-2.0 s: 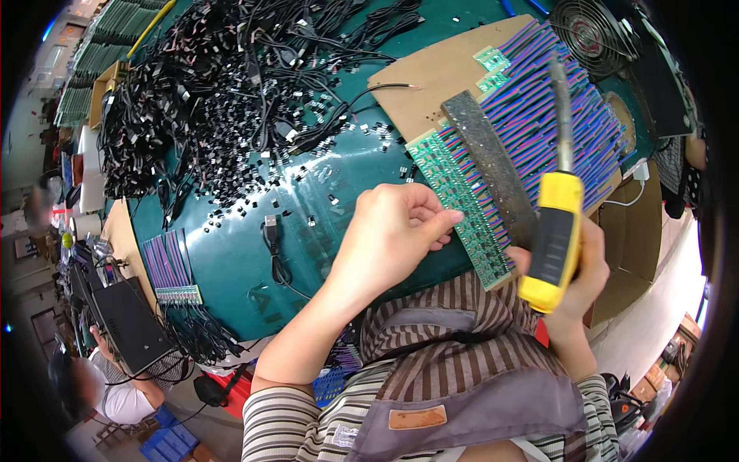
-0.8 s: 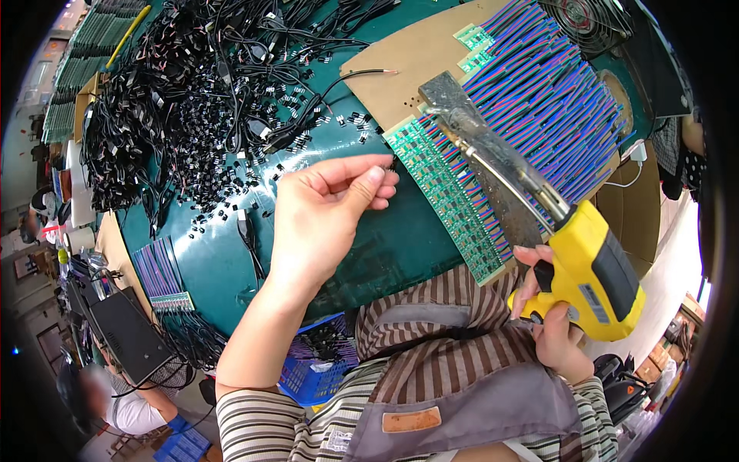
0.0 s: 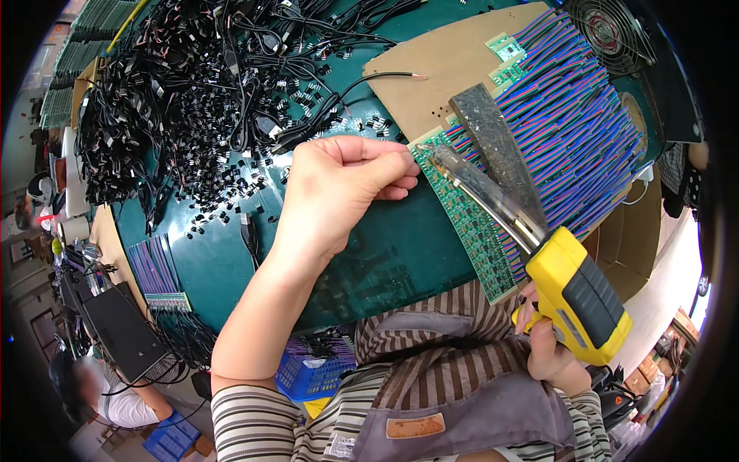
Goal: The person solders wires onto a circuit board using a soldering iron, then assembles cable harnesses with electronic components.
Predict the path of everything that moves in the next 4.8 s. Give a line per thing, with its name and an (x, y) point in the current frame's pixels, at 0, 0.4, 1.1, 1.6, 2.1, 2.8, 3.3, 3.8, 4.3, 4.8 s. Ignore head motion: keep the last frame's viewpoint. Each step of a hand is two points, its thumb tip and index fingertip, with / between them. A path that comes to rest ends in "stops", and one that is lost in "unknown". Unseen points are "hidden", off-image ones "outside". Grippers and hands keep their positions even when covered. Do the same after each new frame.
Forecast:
yellow soldering gun: (562, 273) (562, 273) (571, 283) (588, 270) (583, 267) (580, 266) (573, 276) (567, 279) (569, 285) (586, 286)
small black pin connector: hidden hidden hidden hidden (295, 162) (396, 185) (416, 168) (416, 167) (419, 167) hidden
right hand: (521, 328)/(520, 297) (519, 329)/(517, 298) (530, 338)/(531, 308) (570, 323)/(551, 270) (565, 320)/(537, 272) (559, 320)/(536, 271) (541, 342)/(535, 280) (527, 331)/(525, 302) (526, 336)/(526, 305) (560, 338)/(540, 308)

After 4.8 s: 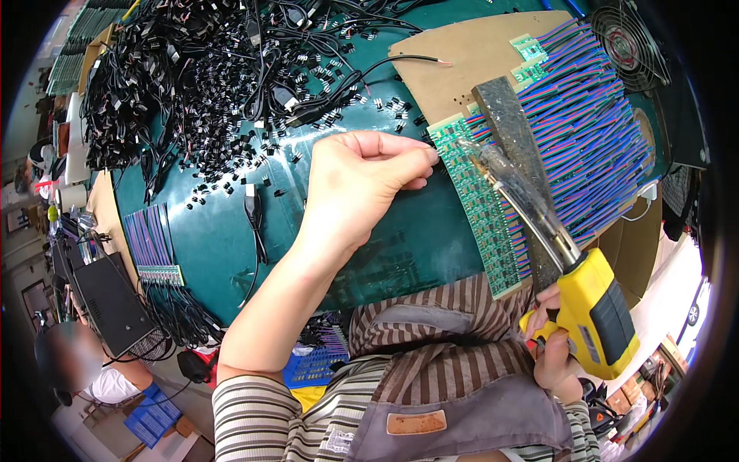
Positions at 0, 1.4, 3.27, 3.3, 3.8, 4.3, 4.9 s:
yellow soldering gun: (589, 291) (577, 295) (668, 303) (669, 305) (626, 296) (615, 292) (586, 299)
small black pin connector: hidden hidden hidden hidden (304, 195) (483, 174) (448, 178)
right hand: (561, 340)/(541, 310) (535, 347)/(539, 295) (646, 302)/(648, 270) (646, 313)/(647, 275) (602, 343)/(586, 283) (580, 342)/(566, 284) (558, 352)/(542, 295)

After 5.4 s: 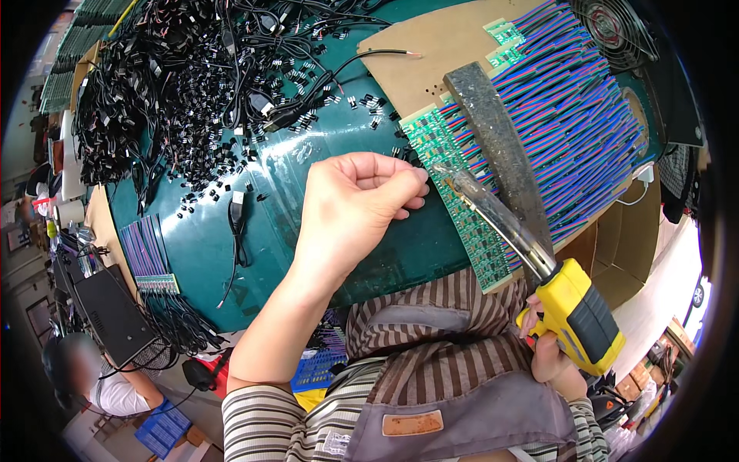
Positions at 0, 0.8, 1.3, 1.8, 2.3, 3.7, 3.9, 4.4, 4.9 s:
yellow soldering gun: (572, 296) (580, 302) (592, 284) (584, 283) (583, 283) (575, 283) (575, 283) (572, 295) (567, 298)
small black pin connector: (261, 198) (261, 198) (271, 189) (282, 180) (420, 189) (431, 188) (430, 191) (429, 184) (428, 184)
left hand: (416, 171)/(417, 177) (421, 169)/(417, 177) (352, 195)/(340, 174) (286, 190)/(281, 185) (412, 192)/(402, 178) (422, 191)/(424, 184) (422, 194)/(423, 184) (421, 183)/(421, 186) (419, 183)/(421, 186)
right hand: (523, 335)/(531, 310) (536, 339)/(535, 311) (568, 326)/(545, 277) (563, 331)/(542, 283) (553, 340)/(545, 278) (536, 332)/(543, 278) (537, 332)/(542, 277) (535, 340)/(535, 301) (528, 344)/(534, 299)

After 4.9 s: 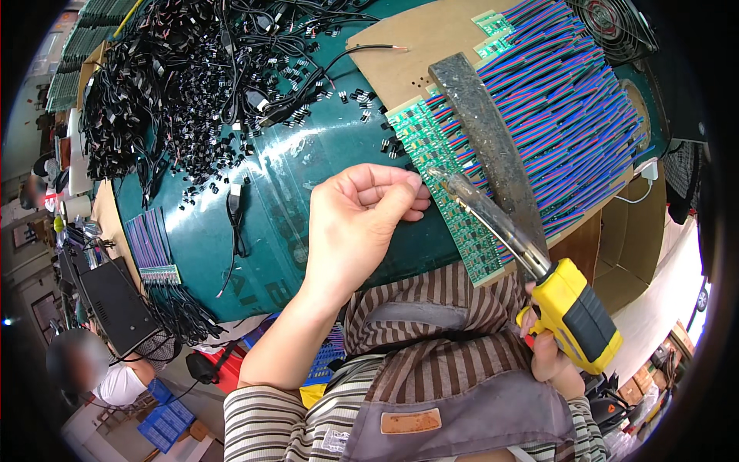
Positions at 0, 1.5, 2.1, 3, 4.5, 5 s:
yellow soldering gun: (567, 297) (571, 296) (572, 296) (573, 294) (669, 231) (679, 274)
left hand: (411, 176)/(415, 179) (415, 173)/(416, 178) (416, 176)/(417, 179) (418, 180)/(417, 179) (403, 177)/(405, 178) (425, 184)/(423, 176)
right hand: (526, 344)/(533, 297) (533, 337)/(531, 322) (535, 331)/(527, 325) (532, 336)/(534, 300) (648, 249)/(653, 230) (661, 291)/(662, 254)

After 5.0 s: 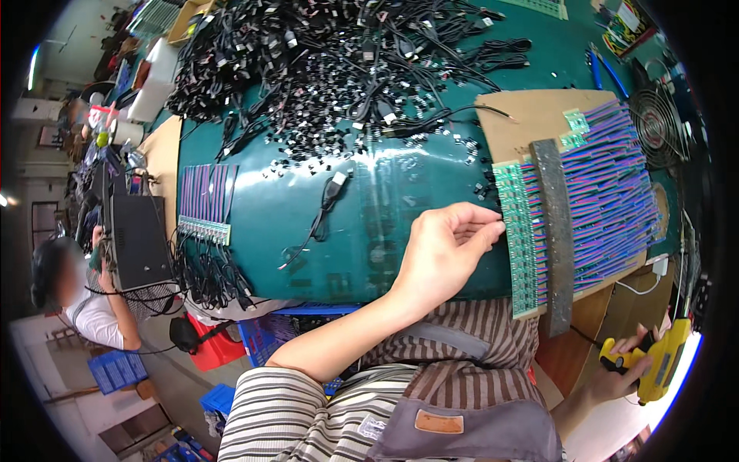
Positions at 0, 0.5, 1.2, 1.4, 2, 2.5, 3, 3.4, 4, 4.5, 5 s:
yellow soldering gun: (666, 349) (659, 344) (641, 346) (636, 344) (621, 304) (619, 306) (617, 331) (574, 361) (567, 367) (568, 366) (579, 366)
small black pin connector: hidden hidden (456, 179) (479, 205) (556, 329) (548, 331) (512, 260) (498, 230) stops
left hand: (496, 226)/(493, 220) (344, 132)/(327, 112) (449, 186)/(448, 176) (464, 218)/(471, 206) (528, 349)/(544, 325) (533, 342)/(549, 327) (507, 268)/(506, 260) (494, 225)/(492, 229) stops
right hand: (648, 361)/(654, 332) (643, 362)/(644, 325) (622, 373)/(621, 327) (608, 369)/(610, 324) (552, 343)/(581, 304) (548, 339)/(578, 303) (570, 356)/(577, 314) (530, 377)/(532, 365) (524, 384)/(533, 364) (526, 384)/(530, 369) (540, 381)/(537, 367)

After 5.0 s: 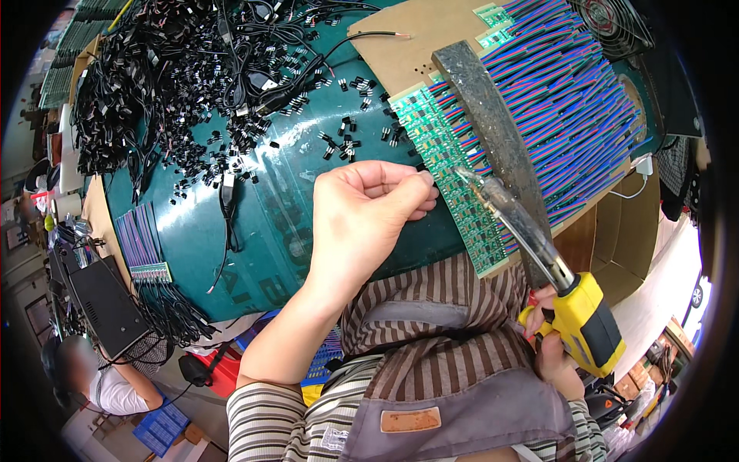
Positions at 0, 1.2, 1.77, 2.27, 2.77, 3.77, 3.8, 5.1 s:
yellow soldering gun: (581, 306) (579, 294) (580, 292) (567, 304) (562, 306) (576, 300) (576, 299) (580, 294)
small black pin connector: hidden (352, 140) (439, 201) (438, 197) (437, 196) stops
small black pin connector: hidden hidden hidden hidden hidden (357, 149) (357, 149) (451, 205)
left hand: (423, 171)/(424, 178) (348, 151)/(343, 141) (427, 206)/(426, 194) (429, 191)/(424, 187) (434, 191)/(425, 194) (369, 170)/(355, 158) (362, 160)/(349, 147) (442, 217)/(446, 207)
right hand: (538, 334)/(532, 315) (544, 323)/(533, 304) (551, 328)/(544, 274) (526, 331)/(526, 311) (524, 339)/(525, 314) (541, 324)/(533, 319) (541, 324)/(533, 318) (544, 323)/(540, 292)

